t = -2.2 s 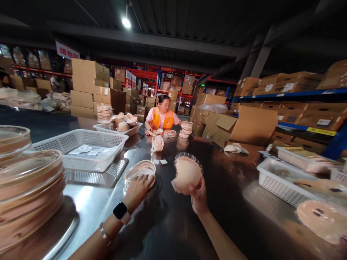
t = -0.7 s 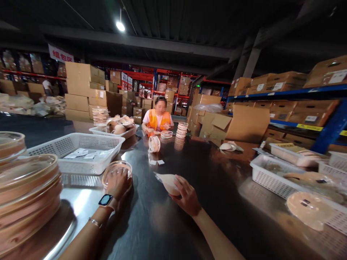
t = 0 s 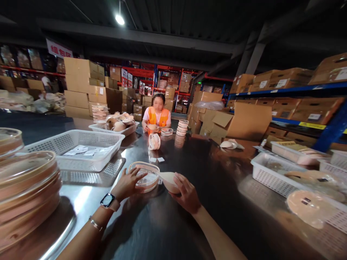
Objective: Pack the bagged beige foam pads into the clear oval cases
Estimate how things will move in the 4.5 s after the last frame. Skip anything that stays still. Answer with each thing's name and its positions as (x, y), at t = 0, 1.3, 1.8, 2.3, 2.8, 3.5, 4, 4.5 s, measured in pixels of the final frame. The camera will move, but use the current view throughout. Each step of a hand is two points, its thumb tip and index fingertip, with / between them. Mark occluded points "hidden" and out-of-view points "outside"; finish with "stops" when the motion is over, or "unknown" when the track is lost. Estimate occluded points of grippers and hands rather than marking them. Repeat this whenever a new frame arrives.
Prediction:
clear oval case with beige trim: (144, 176) (149, 214) (155, 200) (161, 196) (160, 195) (157, 183) (159, 177) (161, 179)
bagged beige foam pad: (171, 182) (155, 201) hidden hidden hidden hidden hidden hidden
left hand: (141, 186)/(146, 172) (161, 199)/(165, 187) (158, 200)/(161, 186) (158, 200)/(160, 188) (152, 189)/(147, 192) (151, 179)/(145, 164) (154, 184)/(148, 167) unknown
right hand: (171, 191)/(173, 178) (169, 199)/(160, 193) (167, 194)/(168, 203) unknown

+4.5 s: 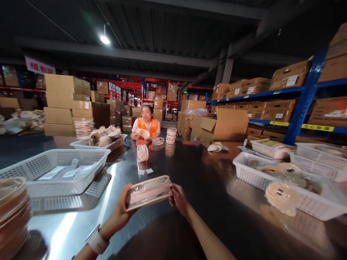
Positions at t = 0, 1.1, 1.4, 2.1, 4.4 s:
clear oval case with beige trim: (149, 192) outside outside outside outside
clear oval case with beige trim: (143, 152) (143, 152) (143, 152) (143, 152) (139, 190)
small white label: hidden (147, 193) (147, 193) (150, 187) (147, 177)
right hand: (169, 184)/(169, 195) (150, 205)/(155, 216) (150, 210)/(147, 214) (143, 206)/(146, 191) (175, 180)/(178, 188)

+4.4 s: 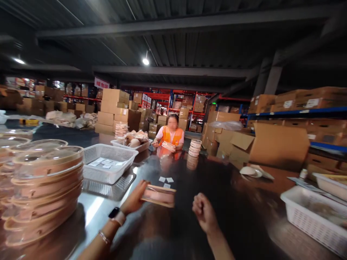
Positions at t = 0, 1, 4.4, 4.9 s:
clear oval case with beige trim: (159, 196) (170, 195) (181, 187) hidden
bagged beige foam pad: hidden (170, 198) (151, 206) (158, 206)
left hand: (151, 198)/(151, 183) (164, 210)/(160, 187) (153, 194)/(150, 189) unknown
right hand: (196, 198)/(198, 208) (175, 207)/(178, 220) (191, 198)/(190, 196) unknown

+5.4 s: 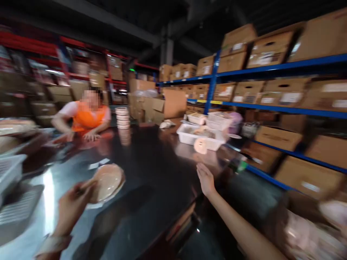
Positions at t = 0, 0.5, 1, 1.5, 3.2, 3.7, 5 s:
bagged beige foam pad: (107, 183) (114, 189) (119, 183) (122, 193) (123, 208) (119, 208) (125, 207)
white square sachet: hidden hidden (97, 201) (75, 212) stops
left hand: (96, 180)/(90, 187) (99, 186)/(93, 194) (99, 181)/(97, 186) (122, 199)/(124, 183) (120, 190)/(119, 182) (114, 188)/(115, 184) (115, 189)/(108, 196)
right hand: (197, 164)/(197, 164) (123, 175)/(119, 172) (130, 164)/(127, 166) (127, 172)/(120, 175) (117, 188)/(112, 183) (115, 184)/(122, 185) (123, 190)/(126, 190)

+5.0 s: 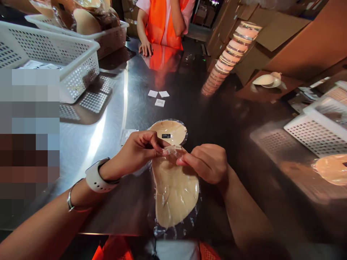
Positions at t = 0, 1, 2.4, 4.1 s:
bagged beige foam pad: (175, 189) (170, 167) (165, 164) (169, 138)
left hand: (170, 152)/(160, 155) (170, 162)/(165, 164) (170, 144)/(168, 144) (167, 137)/(160, 138)
right hand: (179, 159)/(182, 159) (194, 133)/(195, 136) (173, 139)/(171, 140) (173, 137)/(171, 138)

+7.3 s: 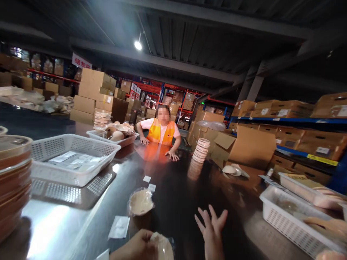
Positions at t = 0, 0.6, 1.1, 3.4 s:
right hand: (208, 214)/(226, 208) (163, 249)/(158, 248) (162, 246)/(160, 253) unknown

